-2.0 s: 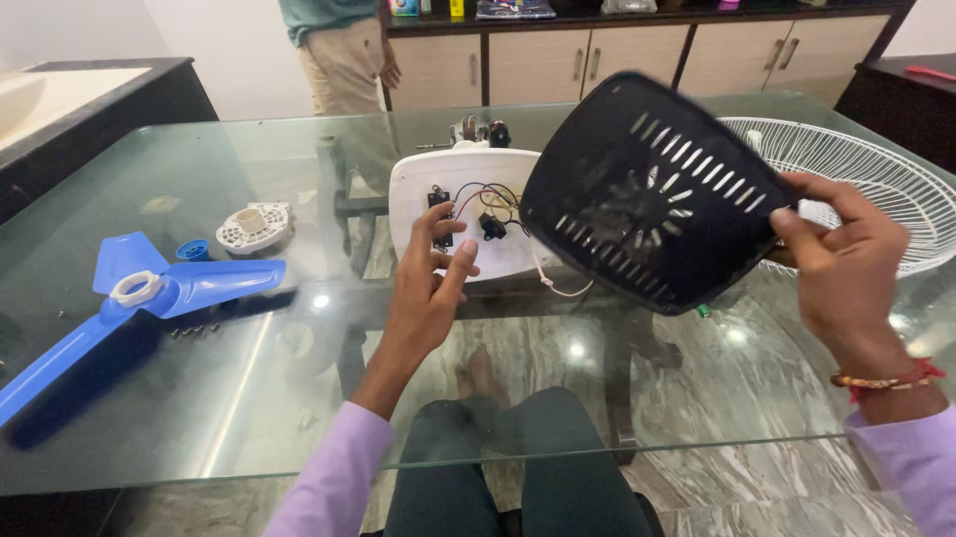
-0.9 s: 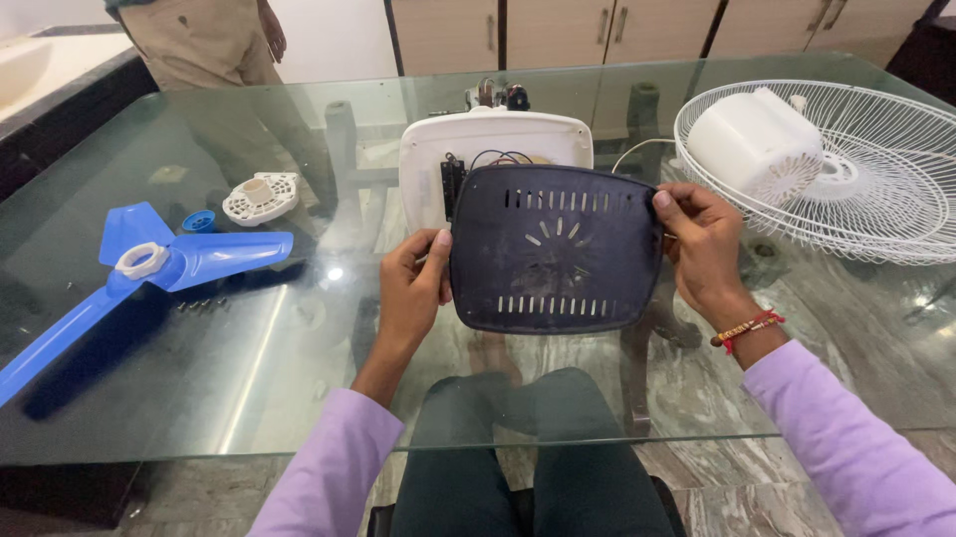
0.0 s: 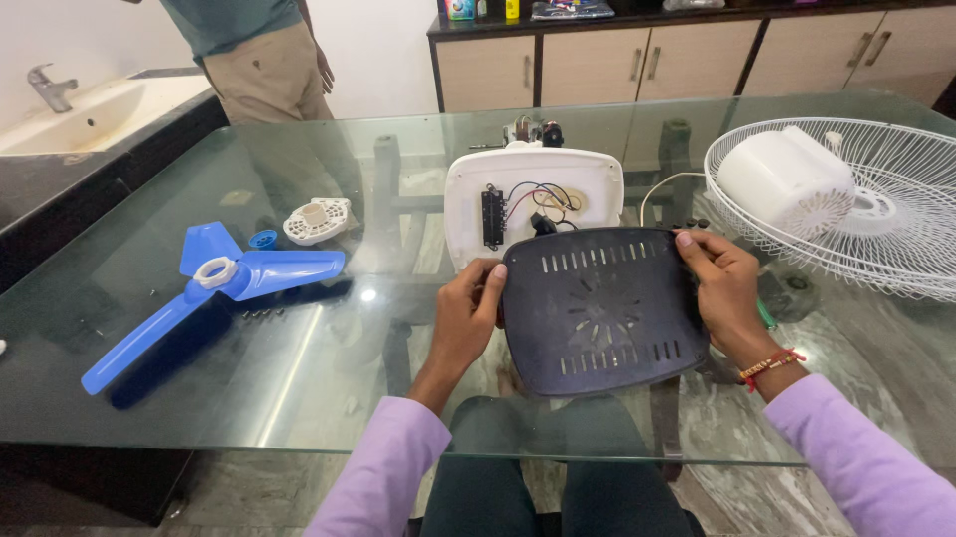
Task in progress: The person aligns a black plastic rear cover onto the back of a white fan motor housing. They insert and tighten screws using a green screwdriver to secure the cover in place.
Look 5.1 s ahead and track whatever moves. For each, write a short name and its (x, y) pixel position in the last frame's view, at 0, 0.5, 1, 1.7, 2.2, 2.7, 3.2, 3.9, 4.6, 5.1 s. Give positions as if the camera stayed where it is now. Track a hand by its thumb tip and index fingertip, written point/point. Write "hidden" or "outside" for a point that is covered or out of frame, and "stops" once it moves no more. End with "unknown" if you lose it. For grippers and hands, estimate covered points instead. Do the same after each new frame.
black slotted plastic cover: (603, 310) (600, 311) (602, 306) (606, 306) (606, 285) (609, 291) (603, 276) (574, 265) (575, 281) (595, 247)
left hand: (501, 268)/(508, 270) (483, 263)/(491, 262) (492, 259)/(495, 252) (501, 268)/(501, 248) (476, 235)/(451, 201) (455, 222)/(427, 186) (514, 248)/(510, 223) (480, 230)/(496, 225) (472, 233)/(492, 243) (483, 243)/(497, 239)
right hand: (683, 238)/(672, 234) (683, 239)/(671, 238) (687, 234)/(675, 232) (697, 232)/(680, 231) (701, 236)/(685, 236) (705, 232)/(689, 235) (704, 231)/(693, 230) (694, 233)/(661, 248) (672, 249)/(657, 259) (712, 241)/(700, 231)

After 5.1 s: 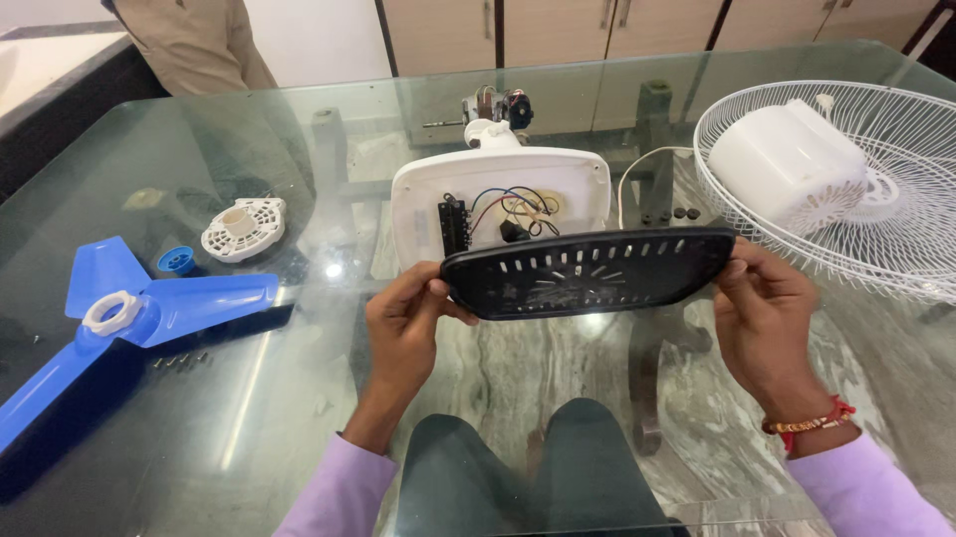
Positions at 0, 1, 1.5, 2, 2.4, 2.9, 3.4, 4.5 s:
black slotted plastic cover: (586, 274) (629, 353) (573, 306) (545, 299) (544, 311) (545, 308) (546, 296) (523, 312)
left hand: (442, 278)/(460, 268) (500, 306)/(491, 267) (474, 293)/(485, 291) (443, 281)/(440, 262) (433, 290)/(429, 269) (433, 282)/(430, 267) (425, 285)/(430, 278) (405, 290)/(412, 297)
right hand: (730, 262)/(714, 248) (721, 279)/(726, 288) (679, 284)/(669, 243) (653, 297)/(649, 240) (650, 313)/(660, 250) (648, 326)/(666, 258) (660, 297)/(673, 264) (639, 287)/(647, 277)

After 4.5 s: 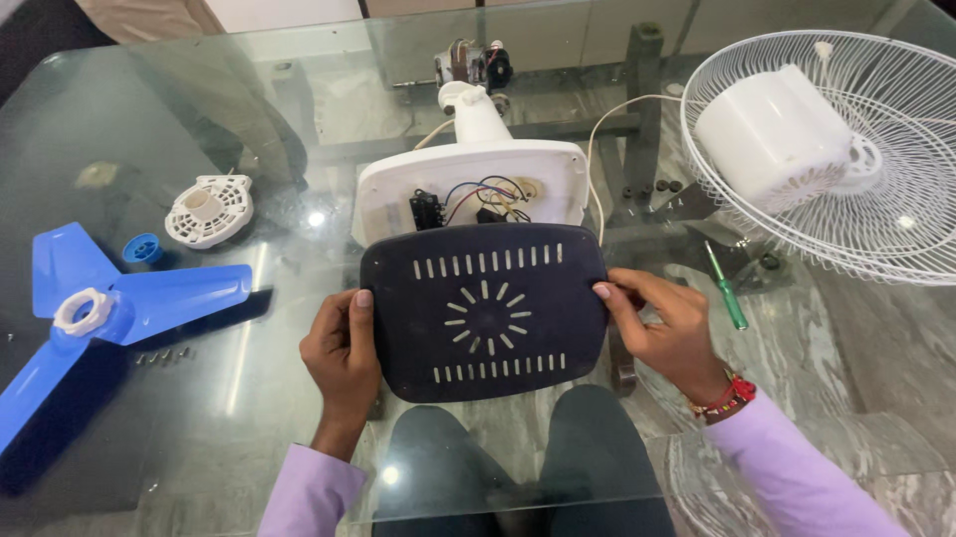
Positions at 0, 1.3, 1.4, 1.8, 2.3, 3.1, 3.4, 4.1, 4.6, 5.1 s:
black slotted plastic cover: (484, 313) (590, 322) (587, 316) (536, 286) (514, 291) (496, 305) (437, 339) (430, 332) (430, 332) (438, 323)
white power cord: (590, 145) (590, 145) (590, 145) (590, 145) (590, 145) (590, 145) (590, 145) (600, 147) (579, 123) (583, 130)
left hand: (361, 295)/(371, 298) (469, 388)/(461, 368) (460, 376)/(456, 358) (413, 295)/(414, 292) (392, 290)/(396, 288) (371, 310)/(364, 296) (293, 306)/(309, 296) (294, 282)/(315, 274) (295, 284)/(314, 275) (307, 284)/(317, 275)
right hand: (602, 285)/(610, 275) (672, 262)/(686, 238) (667, 262)/(683, 245) (653, 267)/(658, 250) (620, 292)/(631, 258) (606, 297)/(615, 276) (606, 282)/(609, 270) (606, 234)/(610, 222) (607, 206)/(603, 188) (609, 217)/(610, 206)

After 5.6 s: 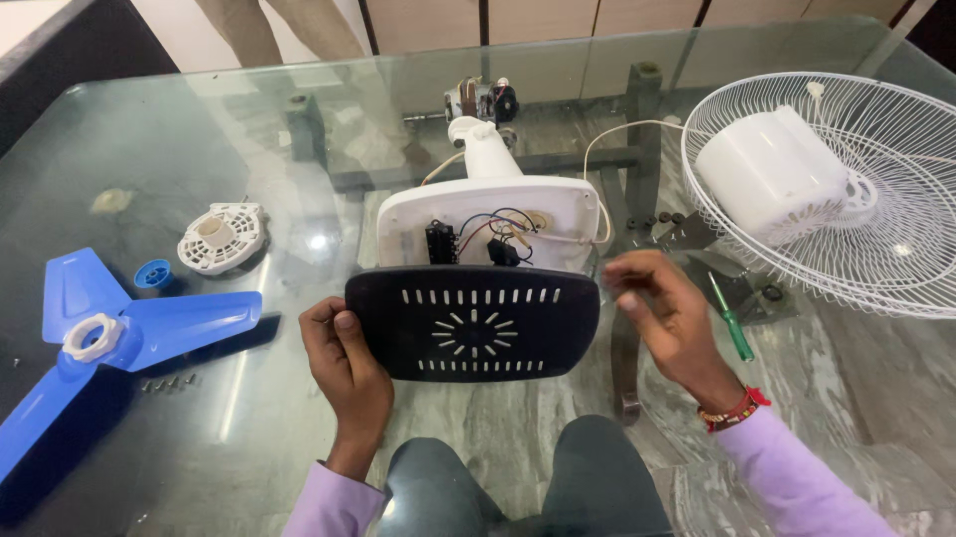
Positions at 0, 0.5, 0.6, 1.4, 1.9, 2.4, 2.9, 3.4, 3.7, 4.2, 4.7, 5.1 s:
black slotted plastic cover: (474, 325) (498, 322) (505, 322) (523, 313) (522, 302) (515, 298) (513, 293) (515, 292) (510, 297) (505, 300) (488, 297) (493, 308)
left hand: (344, 314)/(350, 308) (368, 320)/(373, 312) (377, 320)/(380, 313) (397, 324)/(404, 314) (423, 332)/(414, 320) (414, 332)/(406, 320) (411, 331)/(399, 317) (411, 332)/(398, 317) (410, 333)/(396, 315) (402, 341)/(385, 322) (390, 335)/(370, 319) (393, 342)/(376, 332)
right hand: (620, 295)/(612, 273) (603, 322)/(598, 307) (609, 315)/(603, 298) (629, 292)/(621, 282) (621, 301)/(616, 289) (616, 311)/(615, 287) (615, 313)/(616, 297) (619, 307)/(622, 294) (618, 312)/(620, 298) (620, 311)/(628, 302) (611, 297)/(617, 288) (608, 307)/(616, 298)

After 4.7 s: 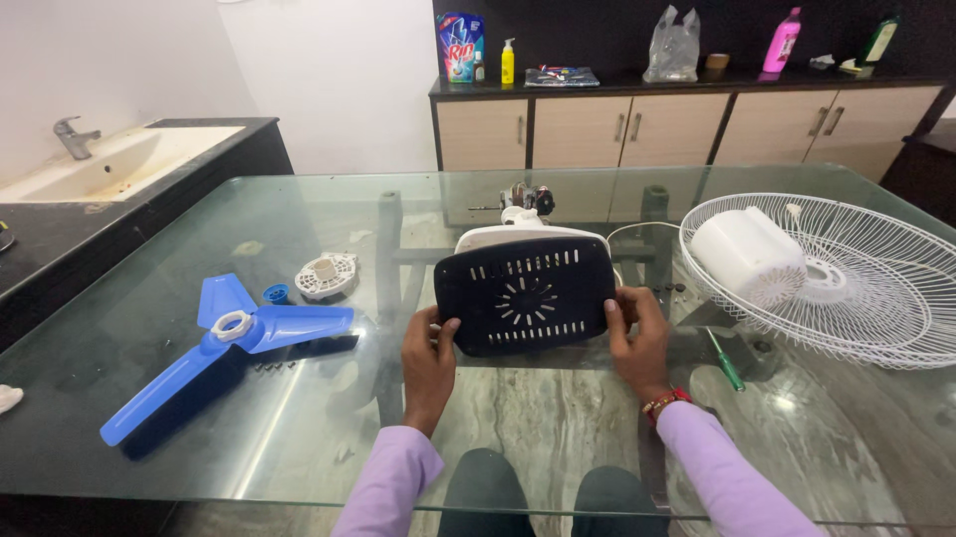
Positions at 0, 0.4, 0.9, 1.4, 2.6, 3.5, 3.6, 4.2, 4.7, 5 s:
black slotted plastic cover: (526, 297) (529, 305) (530, 304) (527, 294) (470, 289) (434, 308) (436, 310) (478, 302) (512, 298) (526, 288)
left hand: (456, 320)/(442, 310) (458, 323)/(446, 318) (456, 322)/(444, 316) (454, 313)/(442, 307) (397, 300)/(395, 295) (389, 303)/(407, 306) (388, 302)/(406, 303) (397, 302)/(406, 298) (431, 301)/(428, 302) (447, 287)/(442, 280)
right hand: (611, 301)/(616, 296) (609, 309)/(615, 304) (610, 312)/(616, 305) (609, 304)/(614, 295) (625, 297)/(625, 285) (615, 290)/(616, 273) (612, 289)/(620, 267) (598, 307)/(604, 288) (579, 310)/(590, 293) (587, 305)/(605, 286)

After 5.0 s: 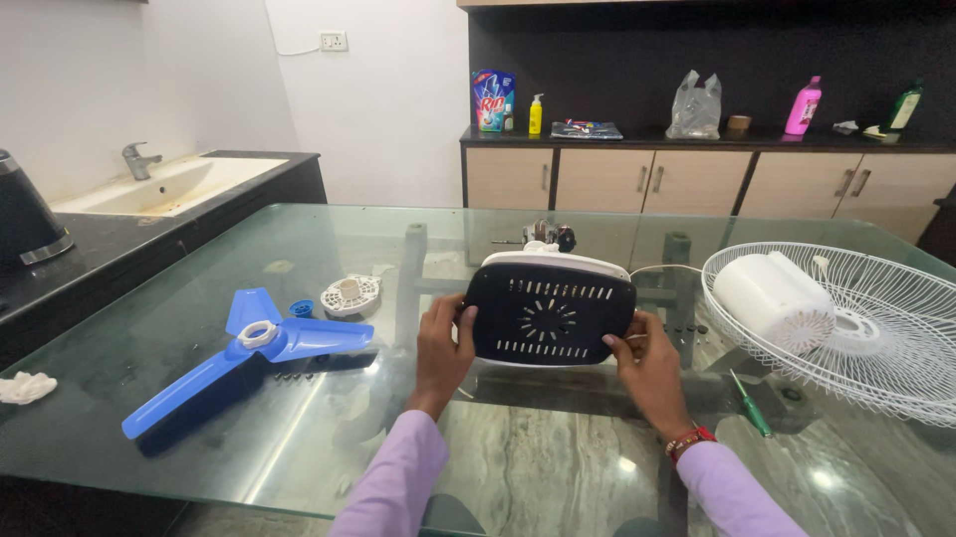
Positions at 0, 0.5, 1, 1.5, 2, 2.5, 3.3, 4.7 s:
left hand: (471, 308)/(467, 302) (477, 317)/(465, 319) (485, 312)/(472, 313) (484, 312)/(467, 301) (481, 311)/(470, 302) (480, 306)/(468, 307) (472, 299)/(474, 294) (521, 343)/(466, 291)
right hand: (609, 336)/(627, 318) (617, 334)/(632, 326) (625, 330)/(638, 320) (625, 334)/(632, 313) (617, 326)/(635, 316) (616, 330)/(623, 305) (619, 328)/(625, 312) (598, 360)/(628, 315)

